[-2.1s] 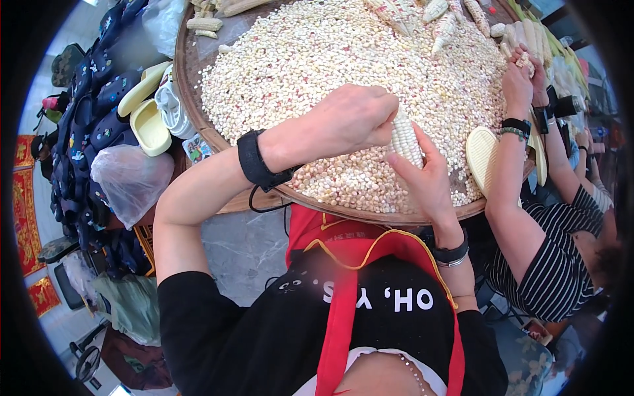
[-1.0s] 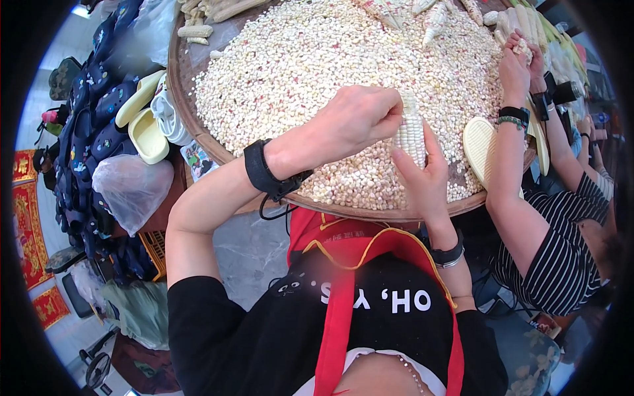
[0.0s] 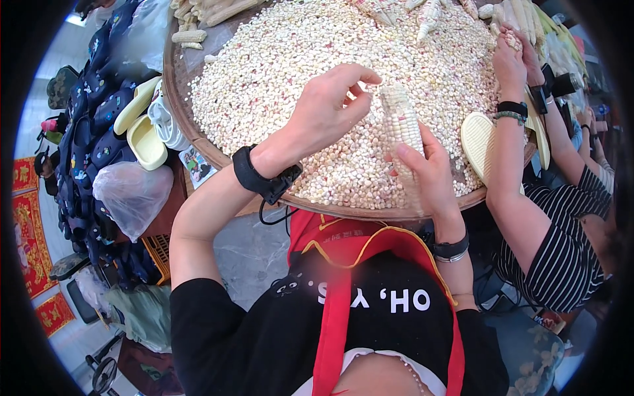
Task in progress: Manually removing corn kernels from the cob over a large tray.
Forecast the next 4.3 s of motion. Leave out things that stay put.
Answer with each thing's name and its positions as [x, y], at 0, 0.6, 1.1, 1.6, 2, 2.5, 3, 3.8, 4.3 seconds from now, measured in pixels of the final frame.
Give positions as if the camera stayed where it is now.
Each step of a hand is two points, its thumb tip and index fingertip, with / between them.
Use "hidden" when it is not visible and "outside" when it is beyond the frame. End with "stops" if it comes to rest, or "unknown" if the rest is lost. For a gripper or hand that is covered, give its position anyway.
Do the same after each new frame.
partly shelled white corn cob: [403, 132] [398, 139] [401, 136] [401, 128] [392, 137] [387, 144] [381, 156] [381, 156] [404, 127]
left hand: [365, 97]/[374, 80] [376, 126]/[394, 98] [378, 120]/[391, 105] [373, 90]/[380, 84] [393, 105]/[382, 108] [396, 109]/[372, 112] [395, 121]/[367, 130] [357, 159]/[361, 127] [350, 121]/[360, 126]
right hand: [396, 146]/[395, 120] [392, 152]/[396, 120] [387, 148]/[396, 119] [392, 142]/[402, 110] [375, 154]/[396, 114] [374, 158]/[393, 127] [367, 176]/[380, 141] [387, 182]/[392, 143] [389, 160]/[404, 123]

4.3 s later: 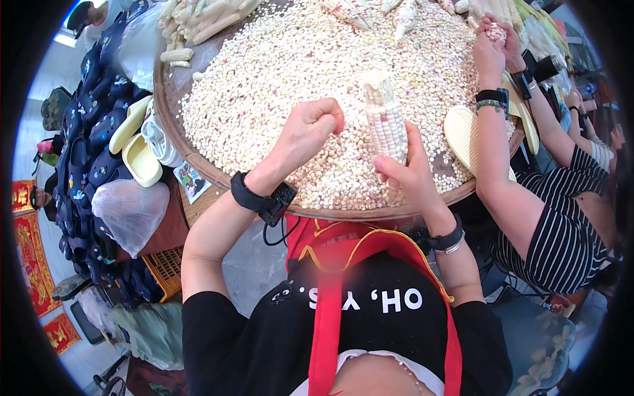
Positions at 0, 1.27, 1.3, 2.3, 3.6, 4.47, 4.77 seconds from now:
partly shelled white corn cob: [385, 127] [392, 112] [392, 112] [378, 128] [373, 129] stops
left hand: [333, 126]/[344, 130] [367, 103]/[374, 93] [365, 102]/[371, 90] [373, 113]/[380, 81] [350, 111]/[365, 98] [356, 111]/[363, 101] [347, 103]/[360, 97]
right hand: [373, 160]/[386, 123] [380, 127]/[388, 103] [379, 129]/[387, 104] [360, 148]/[382, 110] [358, 146]/[374, 116] [357, 147]/[374, 118] [357, 145]/[367, 119]

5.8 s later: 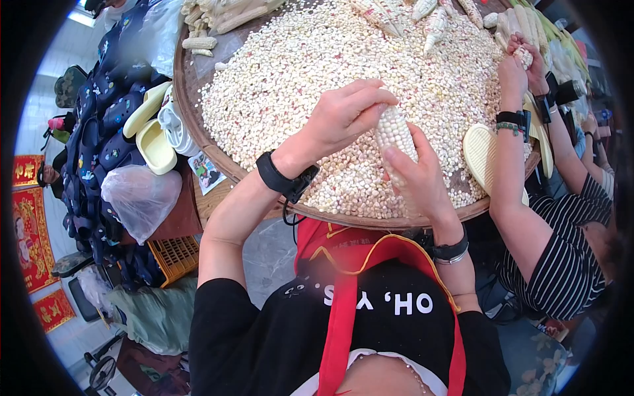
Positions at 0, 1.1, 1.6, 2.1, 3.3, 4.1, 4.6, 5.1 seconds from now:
partly shelled white corn cob: [395, 137] [395, 135] [396, 141] [395, 145] [393, 141] [391, 148] [386, 148] [385, 146]
left hand: [377, 105]/[392, 98] [385, 104]/[390, 90] [379, 124]/[393, 104] [382, 124]/[389, 113] [367, 129]/[374, 122] [366, 135]/[372, 128] [361, 133]/[368, 125] [368, 122]/[373, 115]
right hand: [385, 150]/[390, 130] [378, 159]/[395, 122] [376, 163]/[397, 125] [375, 164]/[396, 125] [376, 165]/[394, 126] [378, 172]/[391, 133] [369, 168]/[382, 135] [365, 164]/[374, 135]

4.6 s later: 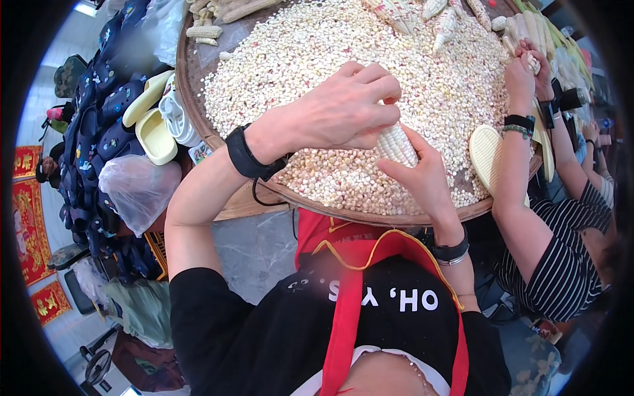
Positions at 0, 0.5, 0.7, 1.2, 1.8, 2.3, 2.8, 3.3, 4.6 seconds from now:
partly shelled white corn cob: [396, 145] [396, 142] [364, 167] [405, 139] [408, 145] [407, 142] [409, 143] [397, 153] [418, 133]
left hand: [373, 128]/[381, 120] [380, 117]/[385, 110] [364, 86]/[371, 85] [391, 132]/[399, 98] [391, 138]/[403, 116] [388, 127]/[395, 121] [392, 126]/[398, 120] [378, 140]/[380, 132] [398, 123]/[412, 96]
right hand: [378, 164]/[391, 131] [375, 159]/[383, 130] [358, 191]/[370, 151] [386, 163]/[403, 124] [393, 161]/[413, 118] [396, 158]/[413, 117] [395, 157]/[413, 116] [386, 168]/[396, 128] [401, 156]/[411, 118]

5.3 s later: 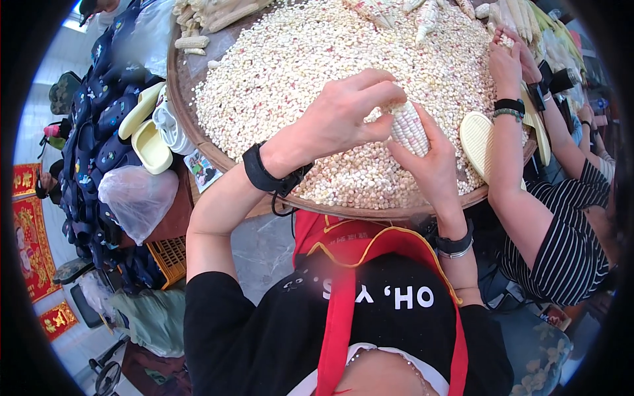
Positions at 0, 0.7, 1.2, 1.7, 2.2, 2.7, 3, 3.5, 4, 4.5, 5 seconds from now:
partly shelled white corn cob: [407, 127] [404, 129] [431, 101] [420, 114] [417, 116] [413, 114] [410, 117] [451, 90] [413, 106] [392, 126] [405, 127]
left hand: [384, 116]/[401, 98] [379, 116]/[382, 109] [367, 82]/[374, 73] [403, 105]/[410, 74] [394, 106]/[406, 92] [390, 103]/[397, 92] [386, 106]/[388, 99] [347, 94]/[358, 88] [389, 77]/[393, 59] [389, 87]/[377, 89] [367, 99]/[378, 96]
right hand: [392, 144]/[410, 103] [390, 145]/[408, 111] [416, 118]/[437, 87] [404, 133]/[424, 96] [403, 133]/[421, 92] [401, 133]/[417, 94] [399, 135]/[412, 94] [437, 104]/[454, 75] [401, 129]/[418, 92] [380, 148]/[391, 112] [404, 140]/[388, 117]

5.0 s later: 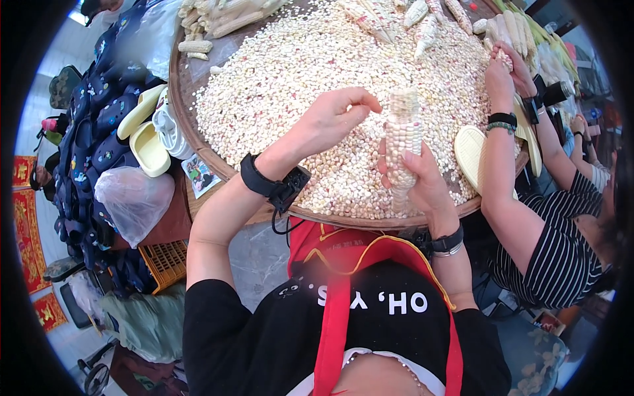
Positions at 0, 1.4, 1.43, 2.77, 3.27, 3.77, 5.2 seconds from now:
partly shelled white corn cob: [403, 139] [398, 138] [398, 138] [393, 141] [390, 139] [390, 135] [410, 121]
left hand: [367, 111]/[377, 108] [397, 121]/[405, 101] [396, 121]/[404, 102] [388, 127]/[393, 115] [379, 126]/[383, 118] [374, 123]/[376, 116] [394, 115]/[391, 107]
right hand: [402, 151]/[386, 129] [380, 155]/[388, 128] [380, 155]/[388, 128] [379, 160]/[385, 130] [378, 156]/[386, 124] [379, 151]/[387, 119] [395, 135]/[418, 104]

